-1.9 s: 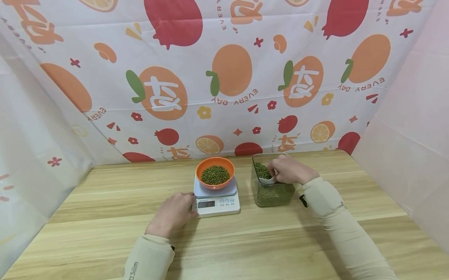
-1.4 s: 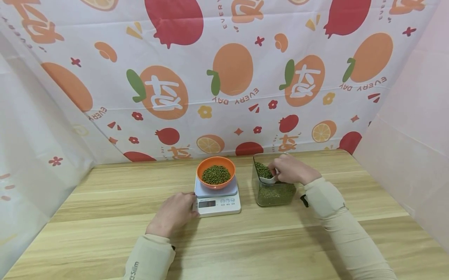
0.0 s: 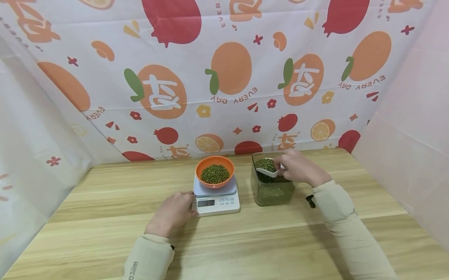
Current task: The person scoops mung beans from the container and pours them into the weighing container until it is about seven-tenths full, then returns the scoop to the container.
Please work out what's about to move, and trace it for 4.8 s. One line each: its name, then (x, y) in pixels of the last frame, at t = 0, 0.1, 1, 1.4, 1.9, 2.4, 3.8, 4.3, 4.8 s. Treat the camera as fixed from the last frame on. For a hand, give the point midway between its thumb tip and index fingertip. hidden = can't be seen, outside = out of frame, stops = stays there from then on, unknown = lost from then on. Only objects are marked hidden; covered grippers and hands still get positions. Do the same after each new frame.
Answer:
white plastic scoop: (267, 167) (267, 167) (271, 165) (273, 163) (277, 159) (276, 160) (270, 155) (267, 154) (261, 153)
right hand: (268, 173) (268, 172) (273, 174) (276, 173) (279, 172) (279, 172) (274, 166) (270, 165) (264, 164)

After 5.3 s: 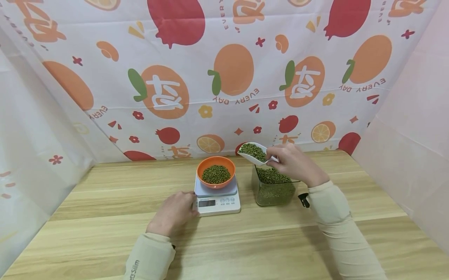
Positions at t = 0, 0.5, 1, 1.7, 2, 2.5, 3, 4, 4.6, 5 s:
white plastic scoop: (253, 153) (246, 152) (239, 151) (234, 153) (231, 155) (227, 158) (227, 162) (227, 164) (233, 161) (234, 159)
right hand: (257, 164) (250, 162) (243, 160) (235, 160) (232, 161) (227, 164) (225, 166) (224, 165) (234, 156) (234, 155)

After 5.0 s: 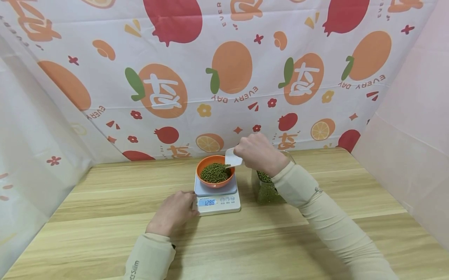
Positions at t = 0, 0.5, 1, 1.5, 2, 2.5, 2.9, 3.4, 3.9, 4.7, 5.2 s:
white plastic scoop: (233, 158) (232, 158) (232, 158) (233, 158) (235, 156) (238, 153) (241, 153) (242, 154) (246, 153) (249, 155) (257, 153)
right hand: (233, 154) (231, 155) (232, 156) (233, 157) (233, 157) (238, 158) (241, 157) (242, 159) (247, 160) (250, 161) (259, 161)

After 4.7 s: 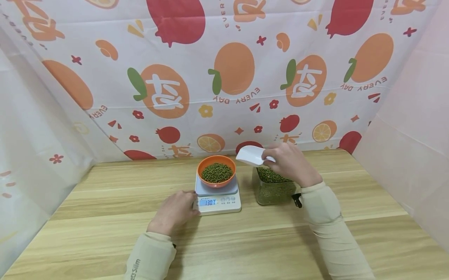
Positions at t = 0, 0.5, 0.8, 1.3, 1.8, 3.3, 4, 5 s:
white plastic scoop: (250, 156) (258, 155) (262, 154) (269, 155) (272, 155) (277, 167) (278, 171) (282, 179)
right hand: (252, 162) (260, 162) (263, 161) (270, 161) (273, 160) (275, 166) (277, 168) (278, 173)

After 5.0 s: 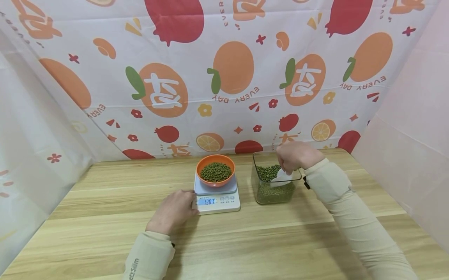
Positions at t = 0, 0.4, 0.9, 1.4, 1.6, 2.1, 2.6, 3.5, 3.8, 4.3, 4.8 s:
white plastic scoop: (281, 178) (282, 180) (278, 182) (278, 184) (276, 185) (275, 184) (273, 183) (272, 183) (271, 182) (268, 179) (267, 174)
right hand: (277, 172) (276, 171) (272, 173) (269, 173) (269, 174) (271, 177) (268, 176) (263, 180) stops

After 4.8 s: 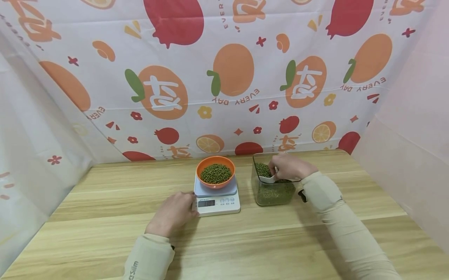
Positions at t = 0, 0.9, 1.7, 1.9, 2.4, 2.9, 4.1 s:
white plastic scoop: (267, 177) (267, 171) (268, 167) (270, 167) (272, 166) (273, 165) (271, 160)
right hand: (264, 180) (267, 177) (268, 174) (270, 174) (275, 175) (275, 176) (273, 171)

